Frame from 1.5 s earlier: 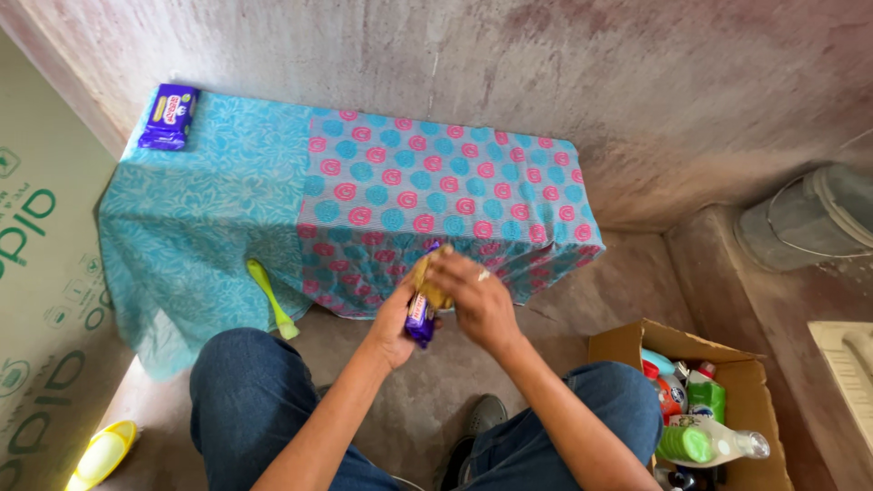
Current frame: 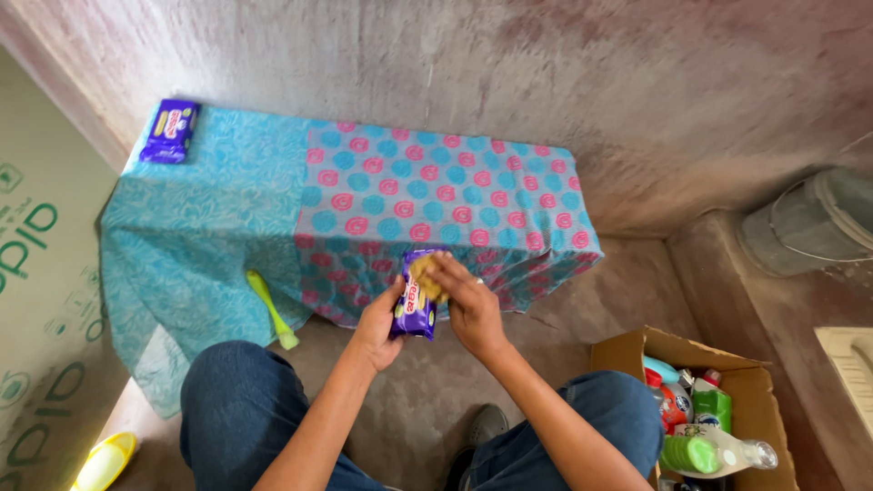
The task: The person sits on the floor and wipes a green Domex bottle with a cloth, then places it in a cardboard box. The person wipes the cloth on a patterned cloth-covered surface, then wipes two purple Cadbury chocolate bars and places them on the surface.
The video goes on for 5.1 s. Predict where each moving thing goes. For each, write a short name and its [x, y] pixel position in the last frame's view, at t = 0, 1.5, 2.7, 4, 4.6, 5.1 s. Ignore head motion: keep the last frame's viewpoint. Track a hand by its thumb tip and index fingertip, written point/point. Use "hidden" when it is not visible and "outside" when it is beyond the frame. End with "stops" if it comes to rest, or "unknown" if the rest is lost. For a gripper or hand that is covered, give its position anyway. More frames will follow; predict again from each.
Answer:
purple wrapped bar: [417, 293] [425, 309] [379, 281] [330, 252] [192, 199] [172, 178]
mustard-yellow wiping cloth: [430, 278] [432, 279] [413, 312] [391, 279] [249, 223] [212, 210]
left hand: [398, 278]/[417, 280] [399, 286]/[421, 285] [377, 275]/[377, 265] [303, 275]/[307, 266] [188, 226]/[183, 219] [180, 206]/[179, 202]
right hand: [453, 296]/[429, 274] [457, 299]/[432, 281] [442, 322]/[422, 306] [388, 238]/[394, 223] [231, 189]/[240, 169] [177, 181]/[182, 176]

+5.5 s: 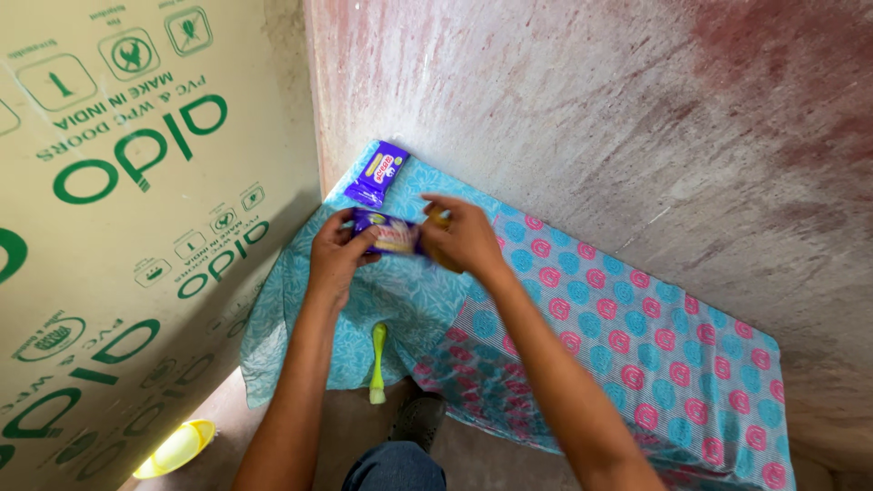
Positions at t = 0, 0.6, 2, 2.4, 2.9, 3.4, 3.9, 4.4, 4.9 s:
purple wrapped bar: [386, 233] [396, 206] [413, 214] [395, 211] [387, 200] [392, 207] [384, 176] [377, 151] [375, 157]
mustard-yellow wiping cloth: [438, 235] [407, 264] [437, 231] [415, 266] [407, 272] [412, 274] [394, 257] [395, 236] [391, 236]
left hand: [371, 225]/[359, 210] [388, 226]/[371, 216] [397, 243]/[386, 221] [385, 239]/[376, 221] [376, 230]/[364, 212] [368, 185]/[354, 177] [374, 190]/[365, 172] [364, 153]/[359, 140] [371, 167]/[354, 144]
right hand: [423, 227]/[422, 209] [403, 224]/[393, 224] [438, 187]/[435, 195] [404, 224]/[400, 220] [396, 234]/[407, 210] [399, 234]/[398, 231] [386, 221]/[386, 205] [388, 207]/[401, 178] [377, 218]/[400, 176]

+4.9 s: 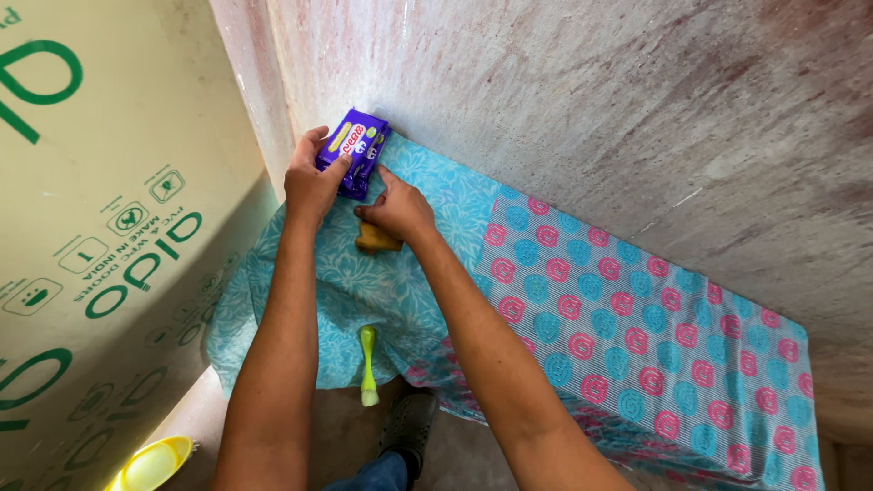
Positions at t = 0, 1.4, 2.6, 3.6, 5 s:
purple wrapped bar: [351, 143] [363, 145] [362, 144] [360, 142] [380, 139]
mustard-yellow wiping cloth: [375, 236] [367, 238] [384, 234] [376, 241] [514, 266]
left hand: [347, 156]/[325, 128] [339, 175]/[339, 146] [339, 177]/[335, 144] [328, 175]/[334, 145] [324, 186]/[322, 174]
right hand: [357, 216]/[383, 163] [364, 207]/[370, 178] [369, 209]/[380, 162] [372, 211]/[371, 165] [527, 230]/[510, 217]

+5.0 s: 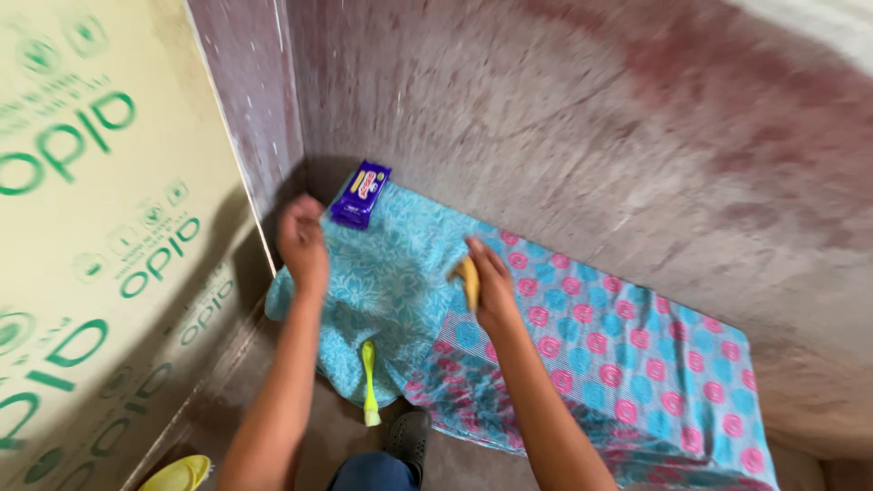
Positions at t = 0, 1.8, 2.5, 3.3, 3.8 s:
mustard-yellow wiping cloth: [469, 281] outside outside hidden hidden
left hand: [322, 223]/[321, 214] outside outside outside outside
right hand: [476, 252]/[465, 244] outside outside outside outside

